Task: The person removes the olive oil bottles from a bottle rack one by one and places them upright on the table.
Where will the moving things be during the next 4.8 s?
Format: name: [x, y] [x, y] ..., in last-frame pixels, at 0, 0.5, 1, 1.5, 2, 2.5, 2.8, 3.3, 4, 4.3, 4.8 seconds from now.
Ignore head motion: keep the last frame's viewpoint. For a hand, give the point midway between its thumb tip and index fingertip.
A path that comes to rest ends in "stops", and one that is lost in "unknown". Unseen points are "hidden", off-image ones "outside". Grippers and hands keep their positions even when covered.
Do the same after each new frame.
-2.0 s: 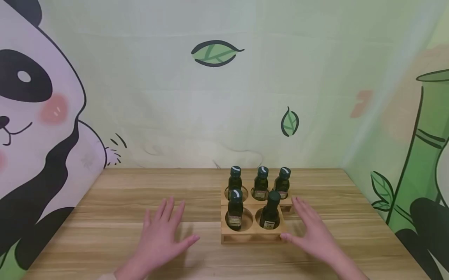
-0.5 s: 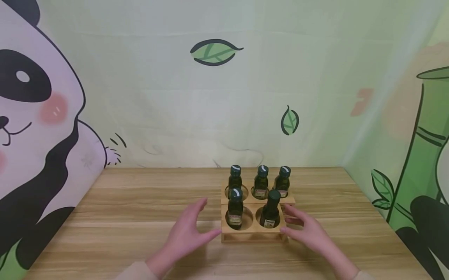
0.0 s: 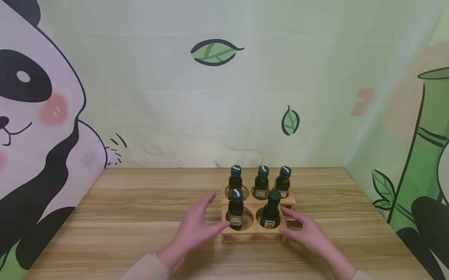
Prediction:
dark green olive oil bottle: [236, 210] [236, 210] [236, 210] [236, 210] [236, 210] [236, 210] [235, 205] [226, 196] [195, 192] [186, 193] [181, 190]
left hand: [221, 201] [228, 196] [233, 194] [235, 190] [235, 190] [235, 189] [233, 184] [224, 175] [195, 172] [187, 173] [182, 171]

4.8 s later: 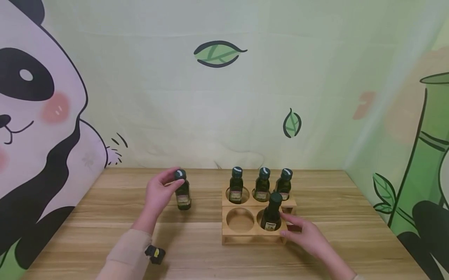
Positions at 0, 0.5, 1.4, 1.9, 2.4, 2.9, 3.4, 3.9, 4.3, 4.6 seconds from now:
left hand: [183, 171] [188, 172] [190, 174] [186, 172] [184, 171] [203, 180] [227, 190] [248, 195] [260, 198] [265, 196]

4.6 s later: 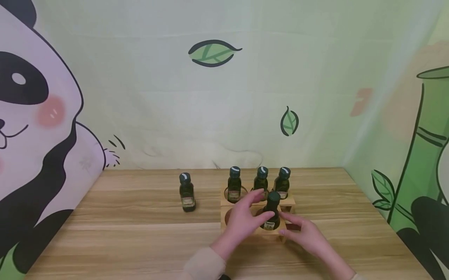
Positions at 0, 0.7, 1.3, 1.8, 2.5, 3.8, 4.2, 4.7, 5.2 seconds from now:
dark olive oil bottle with plain cap: [271, 212] [271, 212] [271, 212] [272, 208] [260, 202] [191, 197] [175, 198] [168, 196] [168, 196]
left hand: [263, 195] [269, 192] [269, 192] [270, 188] [257, 180] [190, 178] [175, 179] [168, 176] [168, 177]

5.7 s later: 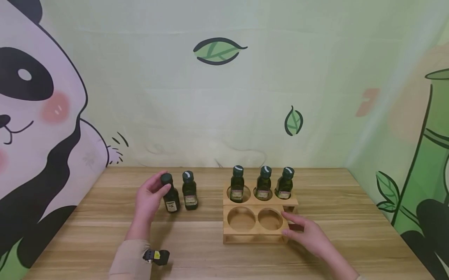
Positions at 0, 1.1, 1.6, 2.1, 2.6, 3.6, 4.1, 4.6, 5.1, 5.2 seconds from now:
left hand: [171, 175] [166, 179] [162, 183] [172, 186] [188, 189] [216, 191] [225, 181] [229, 175] [233, 172] [233, 170]

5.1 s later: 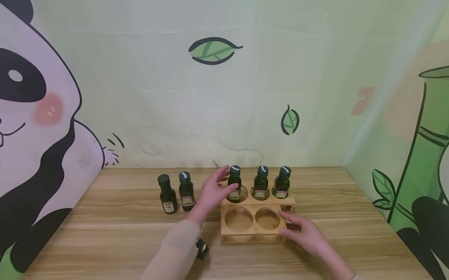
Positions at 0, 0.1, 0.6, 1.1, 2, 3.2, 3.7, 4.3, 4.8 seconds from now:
dark green olive oil bottle: [234, 184] [234, 184] [234, 184] [234, 185] [231, 179] [202, 193] [184, 197] [166, 199] [151, 200]
left hand: [230, 172] [230, 170] [233, 167] [232, 169] [227, 161] [201, 174] [183, 178] [165, 179] [151, 179]

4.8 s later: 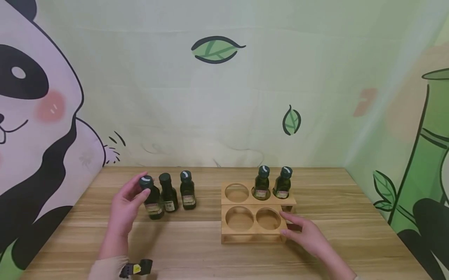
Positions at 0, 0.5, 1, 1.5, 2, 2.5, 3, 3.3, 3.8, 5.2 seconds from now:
left hand: [152, 178] [149, 176] [149, 176] [149, 175] [149, 175] [143, 179] [140, 186] [138, 188] [145, 192] [203, 202]

